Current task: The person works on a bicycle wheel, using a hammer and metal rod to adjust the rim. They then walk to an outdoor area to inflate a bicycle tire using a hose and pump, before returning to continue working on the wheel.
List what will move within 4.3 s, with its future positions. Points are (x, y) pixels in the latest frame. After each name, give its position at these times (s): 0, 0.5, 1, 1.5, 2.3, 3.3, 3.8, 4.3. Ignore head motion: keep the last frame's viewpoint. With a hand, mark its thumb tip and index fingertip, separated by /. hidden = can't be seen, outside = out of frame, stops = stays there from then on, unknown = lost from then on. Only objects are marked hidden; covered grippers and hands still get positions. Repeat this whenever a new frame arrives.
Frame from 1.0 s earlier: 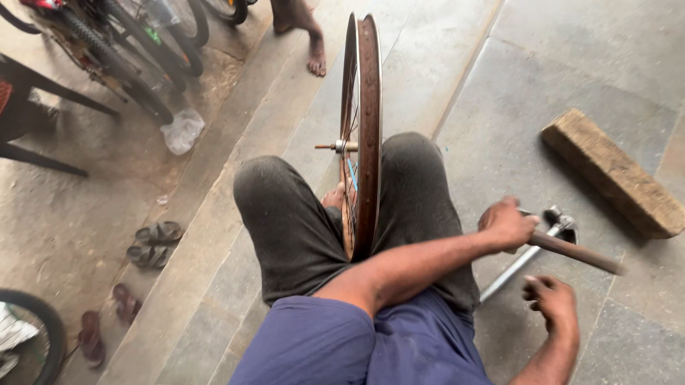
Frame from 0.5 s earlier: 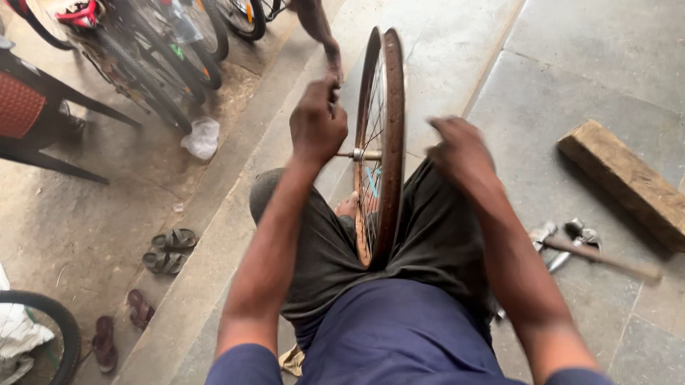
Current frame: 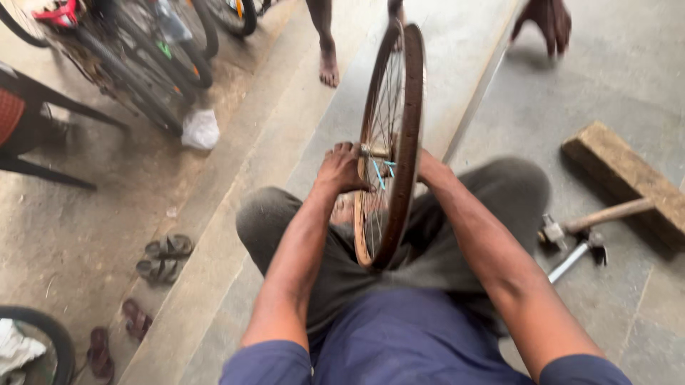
rusty spoked bicycle wheel: (390, 150) (411, 126) (404, 124) (401, 125) (411, 120) (415, 125) (413, 123) (419, 125)
left hand: (373, 192)/(360, 144) (385, 86)/(374, 120) (374, 90)/(366, 118) (373, 94)/(366, 124) (385, 87)/(379, 116) (389, 92)/(382, 117) stops
right hand: (383, 176)/(385, 139) (416, 117)/(415, 115) (414, 109)/(407, 119) (408, 124)/(409, 131) (419, 108)/(423, 110) (424, 123)/(425, 132) (423, 119)/(426, 126) (427, 120)/(424, 127)

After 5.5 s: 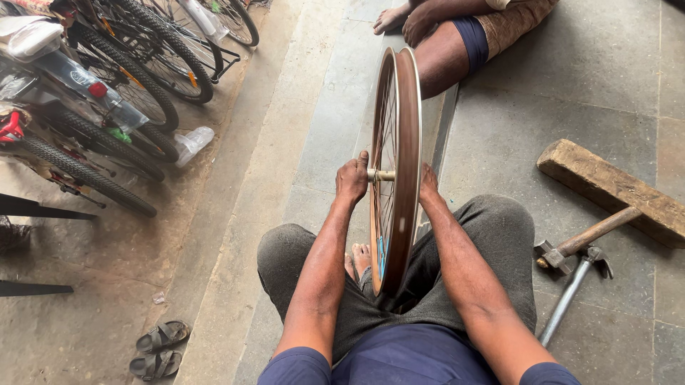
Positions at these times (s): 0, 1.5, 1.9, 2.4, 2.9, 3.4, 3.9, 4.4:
rusty spoked bicycle wheel: (396, 174) (393, 168) (402, 162) (388, 167) (381, 178) (394, 181) (386, 188) (388, 175)
steel-handled claw hammer: (568, 294) (568, 294) (568, 294) (568, 294) (568, 294) (568, 294) (582, 277) (595, 260)
left hand: (365, 152)/(363, 175) (385, 172)/(364, 168) (396, 169)/(371, 165) (368, 163)/(355, 161) (306, 192)/(319, 208) (281, 201)/(300, 221) (297, 194)/(302, 212) (306, 172)/(307, 196)
right hand: (401, 172)/(407, 173) (400, 161)/(403, 160) (475, 158)/(440, 157) (402, 202)/(401, 175) (481, 167)/(452, 155) (514, 163)/(493, 168) (583, 246)/(592, 243) (584, 270)/(605, 270)

